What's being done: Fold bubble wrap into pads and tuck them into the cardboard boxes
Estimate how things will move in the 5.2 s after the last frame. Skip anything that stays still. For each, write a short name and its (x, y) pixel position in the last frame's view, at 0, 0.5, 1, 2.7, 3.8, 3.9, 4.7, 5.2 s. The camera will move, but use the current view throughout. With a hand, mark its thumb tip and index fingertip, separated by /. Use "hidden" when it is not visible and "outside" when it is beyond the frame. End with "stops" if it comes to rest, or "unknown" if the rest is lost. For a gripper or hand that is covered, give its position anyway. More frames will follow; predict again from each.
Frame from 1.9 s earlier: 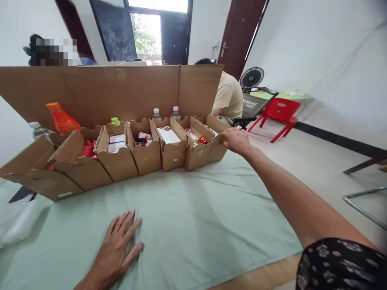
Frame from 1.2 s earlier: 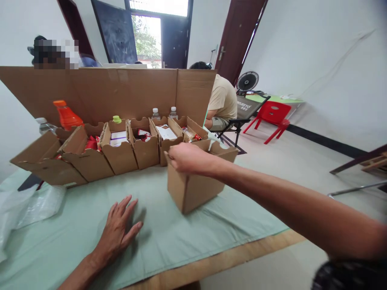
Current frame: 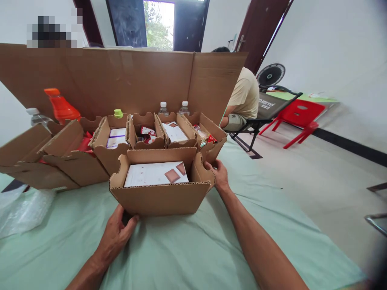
cardboard box holding a white carton: (161, 184) (162, 182) (158, 182) (137, 176) stops
bubble wrap sheet: hidden hidden hidden outside outside (129, 273) (132, 251) (130, 263)
left hand: (136, 213)/(133, 210) (136, 211)/(134, 204) (129, 211)/(130, 202) outside unknown
right hand: (204, 161)/(207, 160) (205, 163)/(208, 160) (192, 188)/(185, 188) (174, 186)/(177, 183) (153, 288)/(152, 271) (163, 250)/(161, 238) (167, 251)/(163, 254) (166, 259)/(165, 266)

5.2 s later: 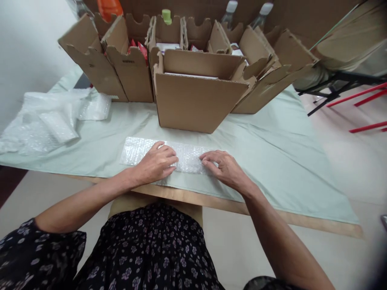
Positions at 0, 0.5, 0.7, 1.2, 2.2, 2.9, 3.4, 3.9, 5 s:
bubble wrap sheet: (177, 157) (177, 156) (177, 155) (187, 159) (177, 156) (180, 159) (173, 157) (175, 156) (173, 158)
left hand: (175, 167)/(177, 163) (174, 164)/(177, 163) (172, 155)/(175, 159) (132, 142)/(133, 141) (167, 161)/(175, 152) (153, 158)/(151, 142) (144, 147)/(139, 132) (147, 159)/(148, 143) (117, 148)/(117, 135)
right hand: (204, 162)/(201, 166) (194, 159)/(190, 162) (192, 161)/(189, 158) (244, 159)/(244, 161) (182, 167)/(181, 152) (204, 159)/(205, 151) (197, 154)/(199, 141) (200, 179)/(199, 165) (287, 173)/(293, 171)

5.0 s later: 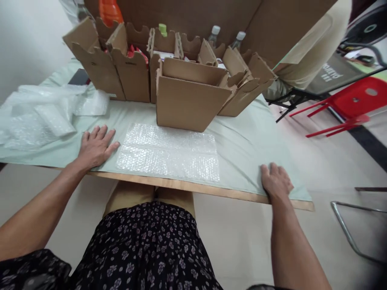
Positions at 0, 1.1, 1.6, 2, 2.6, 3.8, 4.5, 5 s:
bubble wrap sheet: (169, 153) (171, 150) (172, 157) (179, 162) (183, 156) (150, 166) (145, 150) (144, 148)
left hand: (117, 141)/(115, 131) (138, 164)/(138, 149) (134, 181)/(136, 166) (129, 168)/(133, 162) (137, 149)/(136, 145) (130, 154)/(141, 149) (135, 164)/(135, 151) (137, 173)/(137, 159)
right hand: (263, 163)/(268, 162) (193, 169)/(197, 156) (205, 191)/(200, 180) (229, 183)/(226, 183) (218, 171)/(230, 159) (154, 205)/(153, 196) (158, 179)/(153, 168) (151, 175)/(146, 168)

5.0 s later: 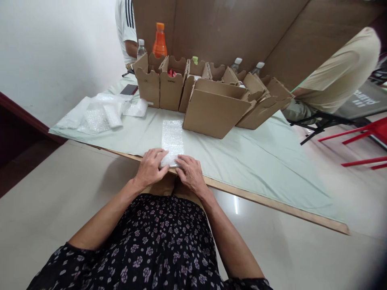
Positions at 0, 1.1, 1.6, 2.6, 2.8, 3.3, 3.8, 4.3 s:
bubble wrap sheet: (172, 145) (175, 151) (176, 153) (190, 166) (195, 169) (228, 157) (258, 87) (246, 103)
left hand: (166, 163)/(168, 151) (164, 156)/(166, 151) (165, 160)/(162, 152) (188, 184)/(182, 159) (190, 179)/(190, 163) (210, 163)/(214, 159) (211, 160)/(216, 158) (210, 158)/(215, 157)
right hand: (177, 167)/(173, 161) (180, 160)/(179, 153) (179, 158)/(176, 154) (184, 173)/(183, 168) (201, 167)/(196, 162) (238, 155)/(239, 158) (259, 85)/(264, 78) (250, 99)/(251, 99)

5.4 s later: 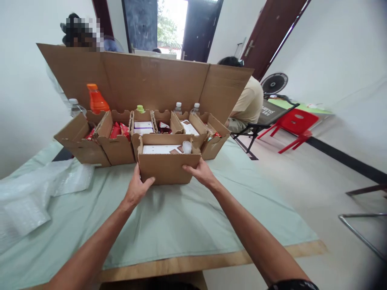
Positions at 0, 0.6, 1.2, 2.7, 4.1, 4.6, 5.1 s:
cardboard box holding a white carton: (168, 160) (149, 179) (155, 178) (139, 185) (262, 201) (249, 151) (236, 140)
bubble wrap sheet: (187, 147) (187, 147) (178, 166) (170, 174) (170, 174) hidden hidden
left hand: (154, 176)/(145, 160) (130, 202)/(119, 190) (131, 206)/(120, 190) (121, 218)/(111, 209) (214, 200)/(210, 175) (212, 207)/(215, 197) (212, 207)/(215, 198)
right hand: (183, 165)/(185, 153) (168, 192)/(176, 167) (184, 182)/(172, 170) (164, 206)/(165, 189) unknown

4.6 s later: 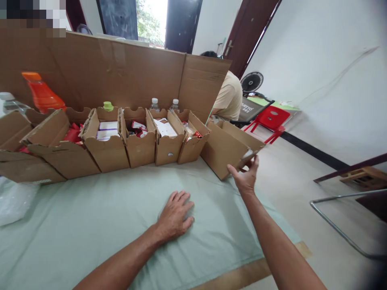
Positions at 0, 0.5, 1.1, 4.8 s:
cardboard box holding a white carton: (230, 150) (217, 140) (216, 135) (216, 135)
left hand: (191, 219)/(195, 206) (191, 218)/(195, 206) (185, 208)/(189, 192) unknown
right hand: (227, 165)/(255, 154) (208, 156)/(224, 144) (196, 143)/(195, 142) (165, 156)/(170, 154)

